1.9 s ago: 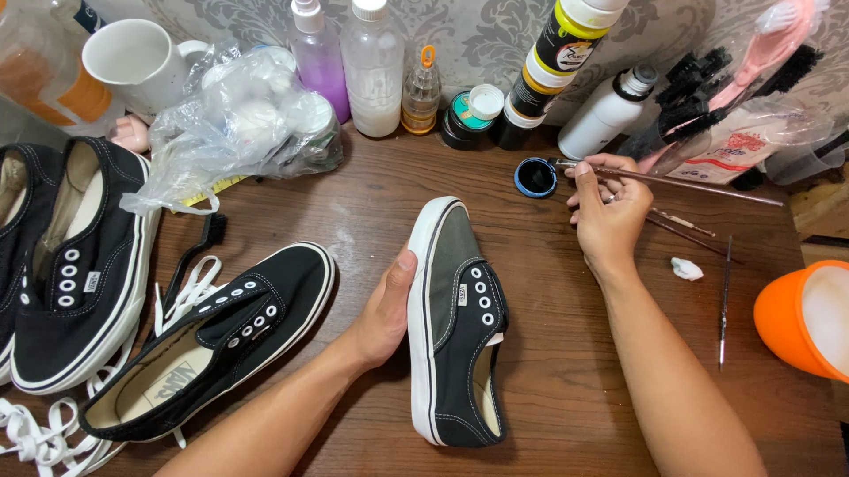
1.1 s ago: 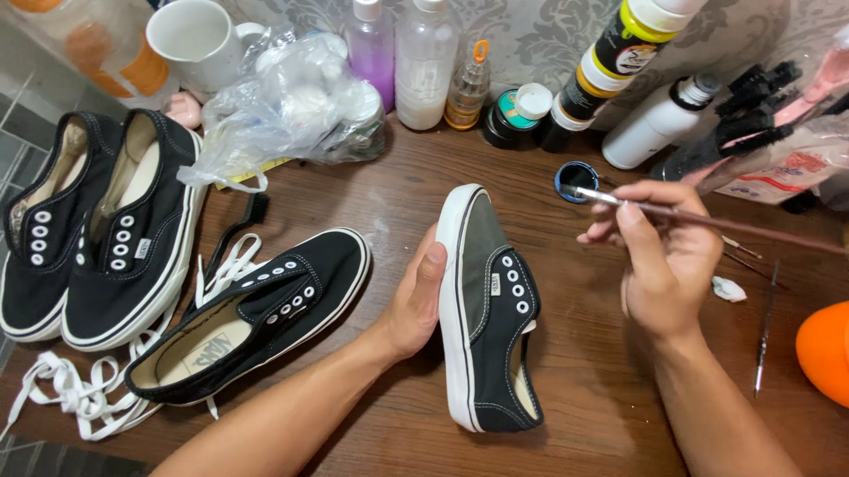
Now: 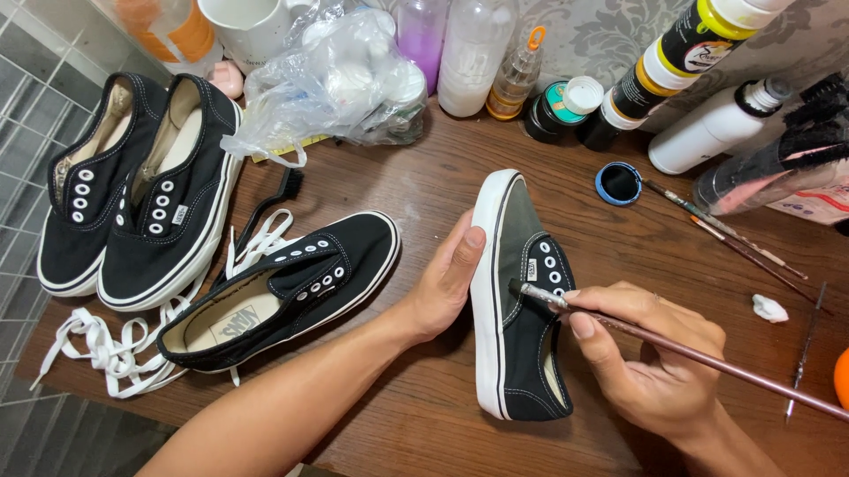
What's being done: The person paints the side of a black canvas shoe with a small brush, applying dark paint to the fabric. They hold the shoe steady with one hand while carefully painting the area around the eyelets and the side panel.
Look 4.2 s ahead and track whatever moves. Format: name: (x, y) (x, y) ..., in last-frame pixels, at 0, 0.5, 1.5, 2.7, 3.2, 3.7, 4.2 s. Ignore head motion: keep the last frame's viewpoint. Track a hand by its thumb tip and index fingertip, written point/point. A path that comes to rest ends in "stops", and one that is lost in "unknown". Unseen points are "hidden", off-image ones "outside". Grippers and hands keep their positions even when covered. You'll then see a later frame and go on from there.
black canvas shoe with faded gray toe: (520, 298) (520, 312) (518, 312) (522, 300) (525, 304) (530, 302) (542, 278)
long brown-handled paintbrush: (690, 352) (697, 333) (693, 341) (701, 326) (739, 315) (764, 307) (783, 287)
left hand: (477, 230)/(512, 213) (486, 239)/(528, 224) (483, 236)/(525, 220) (482, 231)/(526, 228) (491, 233)/(521, 218) (496, 224)/(523, 214) (524, 190)/(541, 155)
right hand: (576, 315)/(574, 301) (590, 301)/(583, 287) (580, 321)/(568, 312) (588, 309)/(578, 298) (591, 302)/(577, 291) (603, 295)/(589, 285) (634, 270)/(617, 260)

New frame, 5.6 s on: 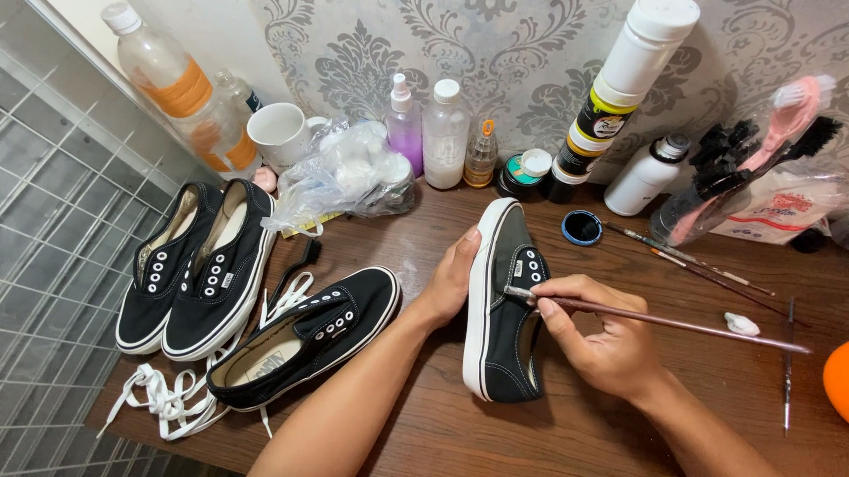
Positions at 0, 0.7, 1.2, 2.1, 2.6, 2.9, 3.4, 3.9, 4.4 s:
long brown-handled paintbrush: (655, 321) (652, 323) (647, 337) (654, 336) (651, 353) (645, 351) (656, 325) (663, 312) (660, 308)
left hand: (477, 230)/(507, 226) (475, 231)/(505, 228) (475, 230)/(504, 228) (476, 231)/(496, 218) (472, 229)/(487, 211) (473, 230)/(489, 213) (476, 230)/(498, 218) (479, 235)/(506, 225) (482, 236)/(512, 243)
right hand: (544, 303)/(536, 293) (541, 315)/(531, 310) (534, 319)/(527, 311) (541, 313)/(533, 306) (538, 319)/(533, 308) (535, 319)/(532, 311) (543, 303)/(535, 291) (547, 300)/(539, 289) (549, 294)/(541, 285)

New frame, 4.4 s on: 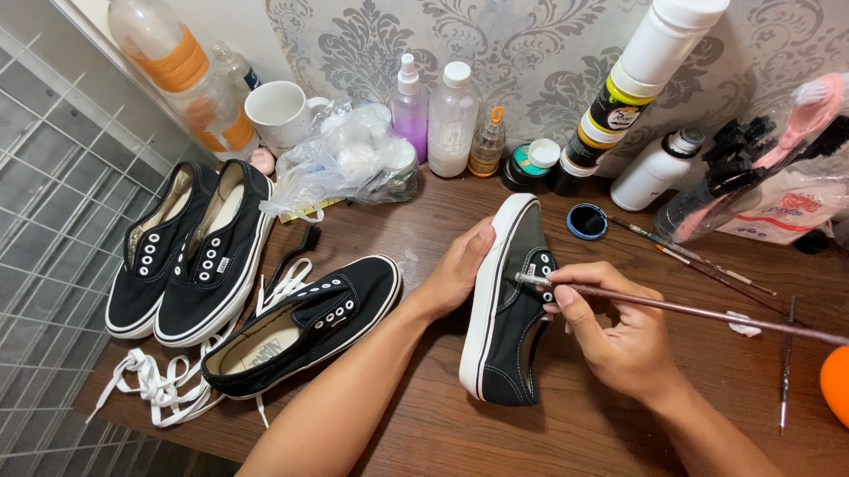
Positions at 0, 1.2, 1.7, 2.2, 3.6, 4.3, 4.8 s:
right hand: (561, 289)/(552, 280) (559, 289)/(550, 280) (561, 282)/(551, 271) (561, 281)/(551, 272) (550, 315)/(539, 308) (551, 307)/(541, 305) (553, 302)/(544, 298)

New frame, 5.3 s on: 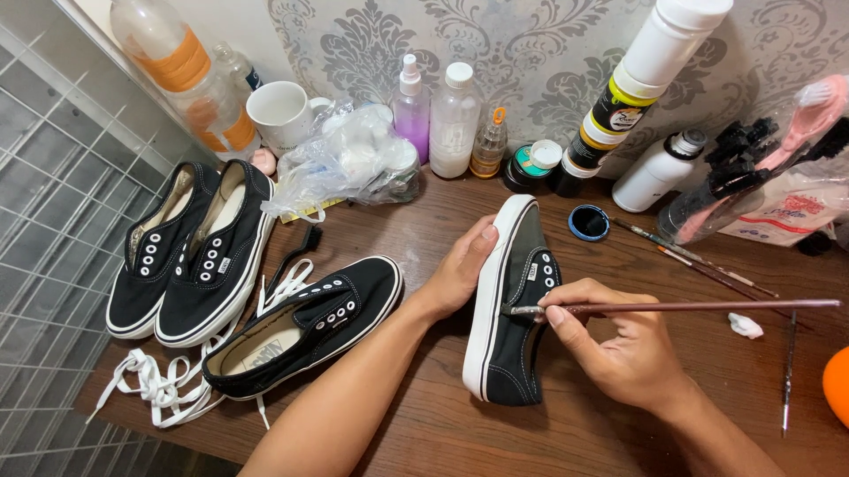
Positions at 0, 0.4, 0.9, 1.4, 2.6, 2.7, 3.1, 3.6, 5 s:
black canvas shoe with faded gray toe: (508, 302) (508, 301) (509, 301) (512, 283) (498, 306) (500, 321) (491, 334) (512, 319) (518, 312)
long brown-handled paintbrush: (670, 307) (675, 308) (706, 321) (716, 301) (744, 267) (741, 266) (735, 262) (729, 250) (725, 243)
left hand: (494, 228)/(518, 229) (494, 227)/(518, 229) (488, 226)/(511, 212) (472, 224)/(494, 194) (545, 395)/(466, 371) (542, 417)/(472, 388) (512, 449)/(455, 381) (546, 432)/(489, 359) (367, 360)/(342, 272)
right hand: (553, 309)/(541, 308) (558, 304)/(547, 301) (623, 292)/(613, 283) (660, 241)/(651, 232) (667, 235)/(667, 232) (665, 236)/(667, 235) (657, 236)/(657, 235) (647, 232)/(647, 234) (642, 231)/(641, 227)

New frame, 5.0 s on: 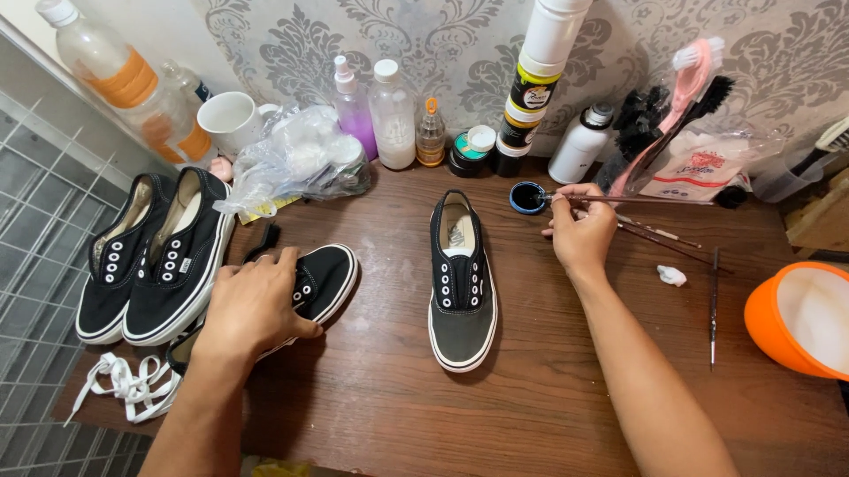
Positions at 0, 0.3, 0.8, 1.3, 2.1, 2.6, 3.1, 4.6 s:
black canvas shoe with faded gray toe: (460, 282) (460, 282) (460, 282) (460, 282) (461, 282) (455, 265) (463, 266) (467, 256)
long brown-handled paintbrush: (626, 200) (628, 201) (639, 196) (643, 198) (648, 204) (626, 191) (598, 205) (591, 195)
black canvas shoe with white sole: (269, 307) (289, 268) (293, 247) stops
left hand: (321, 336)/(293, 259) (339, 292)/(310, 231) (349, 268)/(320, 201) (432, 213)/(410, 183) (452, 199)/(457, 197) (406, 215)/(416, 176) (426, 219)/(422, 177) (419, 214)/(416, 176)
right hand: (559, 198)/(558, 194) (561, 197)/(561, 195) (569, 199)/(567, 195) (575, 200)/(573, 196) (571, 191)/(573, 189) (540, 195)/(536, 188) (499, 227)/(500, 229) (486, 219)/(483, 215)

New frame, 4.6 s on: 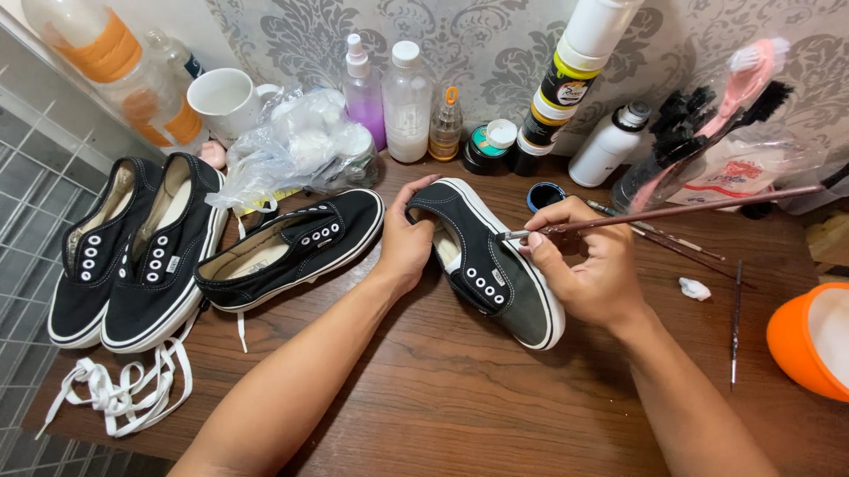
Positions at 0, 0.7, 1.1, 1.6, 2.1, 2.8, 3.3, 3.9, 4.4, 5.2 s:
long brown-handled paintbrush: (657, 213) (654, 213) (636, 231) (627, 235) (629, 243) (638, 219) (640, 233) (636, 207) (630, 226) (631, 230)
left hand: (440, 216)/(438, 174) (433, 203)/(427, 160) stops
right hand: (528, 232)/(525, 227) (523, 239)/(517, 230) (512, 236)/(511, 225) (504, 241)/(501, 230) (506, 240)/(500, 231) (517, 245)/(514, 239) (516, 245)/(512, 241) (525, 248)/(523, 252) (512, 247)/(510, 247) (512, 243)/(509, 240)

